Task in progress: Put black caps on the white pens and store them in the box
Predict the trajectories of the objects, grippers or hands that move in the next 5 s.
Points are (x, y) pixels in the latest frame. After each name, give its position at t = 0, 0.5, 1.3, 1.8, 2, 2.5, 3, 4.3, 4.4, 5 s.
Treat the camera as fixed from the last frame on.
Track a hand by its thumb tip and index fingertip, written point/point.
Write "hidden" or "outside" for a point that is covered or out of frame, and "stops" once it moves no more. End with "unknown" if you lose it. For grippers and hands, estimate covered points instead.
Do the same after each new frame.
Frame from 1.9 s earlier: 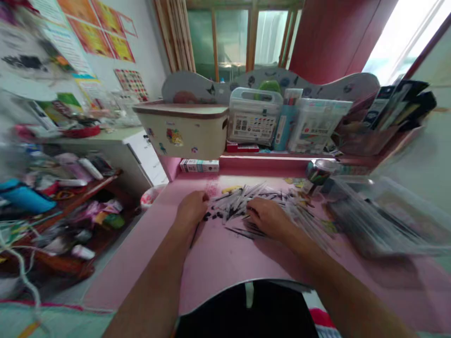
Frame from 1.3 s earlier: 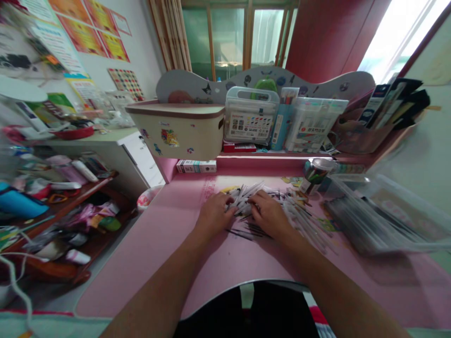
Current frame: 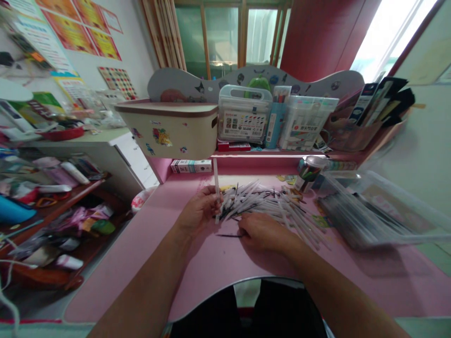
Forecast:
white translucent pen: (216, 190) (210, 189) (229, 191) (226, 189) (224, 190) (224, 194) (223, 190) (229, 194) stops
thin black pen refill: (234, 236) (242, 213) (267, 189) (266, 191) (264, 192) hidden hidden hidden hidden hidden
left hand: (222, 197)/(220, 193) (217, 194)/(216, 193) (224, 198)/(229, 197) (221, 196)/(226, 195) (220, 198)/(226, 196) (227, 200)/(230, 197) (230, 200)/(230, 198) (232, 208)/(234, 205) stops
right hand: (245, 234)/(244, 237) (251, 223)/(251, 221) (278, 194)/(274, 191) (281, 193)/(276, 192) (282, 184)/(274, 190) (263, 190)/(254, 187) (248, 216)/(242, 219) (252, 216)/(252, 218) (252, 217)/(251, 218) (244, 217)/(244, 219)

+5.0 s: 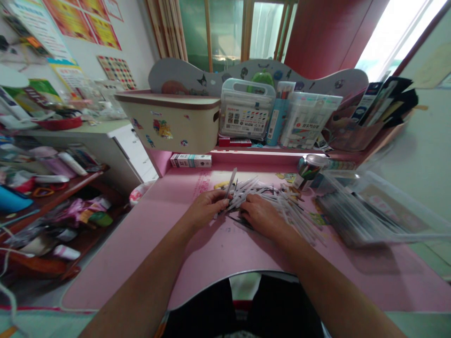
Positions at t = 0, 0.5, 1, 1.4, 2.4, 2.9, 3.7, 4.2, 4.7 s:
white translucent pen: (228, 190) (234, 201) (236, 200) (235, 199) (237, 194) (238, 191) (235, 192) (226, 191) (205, 185)
left hand: (231, 203)/(234, 200) (233, 209)/(238, 209) (231, 210)/(237, 210) (229, 209)/(236, 208) (227, 200)/(232, 196) (225, 193)/(225, 191) (224, 193)/(222, 190) (224, 193)/(220, 190) (204, 178)/(203, 181)
right hand: (243, 212)/(242, 214) (258, 186)/(258, 181) (256, 187)/(256, 182) (256, 188)/(256, 184) (257, 185)/(257, 194) (254, 189)/(257, 198) (252, 196)/(255, 195) (250, 196)/(254, 200) (243, 199)/(243, 208)

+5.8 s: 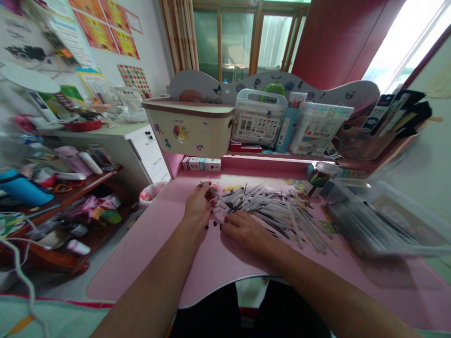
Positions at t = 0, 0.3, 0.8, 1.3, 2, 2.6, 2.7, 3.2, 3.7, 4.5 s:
white translucent pen: (211, 194) (216, 194) (220, 195) (228, 215) (246, 208) (251, 206) (251, 206) (252, 204) (313, 204) hidden
left hand: (210, 183)/(210, 184) (215, 185)/(214, 186) (220, 184)/(218, 187) (236, 193)/(240, 196) (253, 214)/(253, 217) (250, 217)/(254, 213) (250, 216)/(255, 213) (249, 216)/(249, 197) (240, 204)/(242, 186) (233, 198)/(233, 182)
right hand: (227, 234)/(224, 234) (241, 218)/(234, 214) (249, 215)/(244, 213) (259, 201)/(258, 200) (257, 202)/(254, 202) (256, 204)/(256, 205) (255, 205)/(256, 205) (254, 207)/(253, 208) (323, 212)/(320, 217) (384, 230)/(396, 241)

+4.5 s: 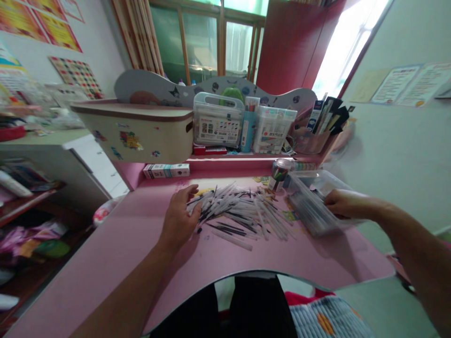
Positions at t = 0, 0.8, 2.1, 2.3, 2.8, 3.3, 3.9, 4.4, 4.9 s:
white translucent pen: hidden hidden hidden hidden hidden (204, 206) (183, 196) (183, 197) (187, 198)
thin black pen refill: hidden hidden hidden hidden hidden hidden (229, 226) (225, 216) (219, 218)
left hand: (199, 203)/(197, 187) (194, 200)/(195, 187) (173, 209)/(179, 206) (176, 203)/(182, 201) (212, 213)/(215, 213) (214, 209)/(212, 197) (184, 191)/(185, 195) (186, 192)/(186, 196) (192, 191)/(190, 197)
right hand: (328, 211)/(336, 218) (319, 214)/(325, 221) (249, 192)/(245, 195) (249, 198)/(249, 202) (243, 235)/(245, 237) (234, 229)/(235, 233) (236, 232)/(236, 234) stops

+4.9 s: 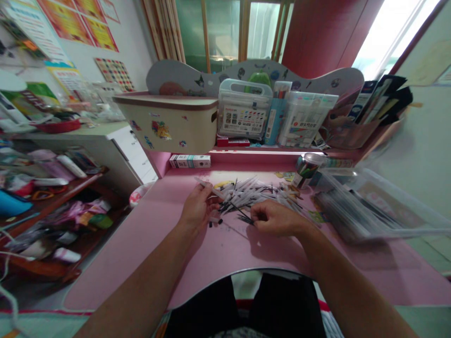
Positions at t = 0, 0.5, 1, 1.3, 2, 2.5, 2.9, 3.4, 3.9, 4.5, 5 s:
white translucent pen: (210, 189) (213, 190) (218, 193) (217, 193) (199, 181) (216, 191) (217, 192) (218, 193) stops
thin black pen refill: (240, 211) (240, 211) (239, 215) (246, 220) hidden hidden hidden hidden hidden hidden hidden
left hand: (215, 182)/(213, 188) (217, 183)/(215, 189) (225, 189)/(219, 193) (227, 192)/(227, 194) (199, 178)/(200, 181) (219, 188)/(221, 188) (225, 190)/(226, 188) (227, 191)/(228, 190) (229, 192)/(229, 190) stops
right hand: (260, 226)/(259, 227) (259, 226)/(259, 226) (250, 226)/(251, 225) (243, 207)/(244, 205) (223, 229)/(226, 234) (248, 205)/(244, 202) (247, 198)/(247, 197) (247, 198)/(245, 198) (247, 198)/(245, 200) (250, 195)/(250, 205) (250, 196)/(250, 204)

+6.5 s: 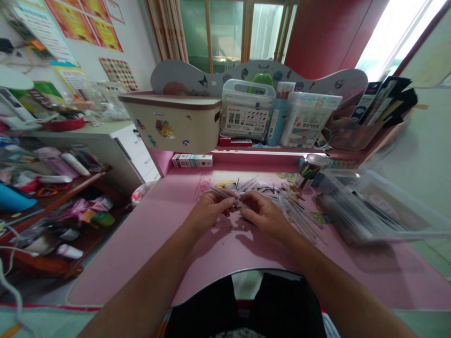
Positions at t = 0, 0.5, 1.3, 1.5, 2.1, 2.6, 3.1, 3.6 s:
white translucent pen: (226, 196) (252, 184) (250, 184) (250, 184) (240, 190) (231, 195) (234, 200) (235, 202)
left hand: (238, 201)/(237, 199) (202, 187)/(202, 188) (212, 218)/(217, 220) (213, 220)/(217, 221) (216, 193)/(219, 179) (217, 184)/(214, 182) (224, 188)/(218, 188) (221, 185)/(216, 198)
right hand: (242, 208)/(239, 207) (250, 197)/(251, 198) (248, 198)/(249, 199) (248, 198)/(249, 199) (250, 204)/(245, 203) (246, 206)/(245, 212) (245, 210)/(245, 215) (243, 212)/(248, 219)

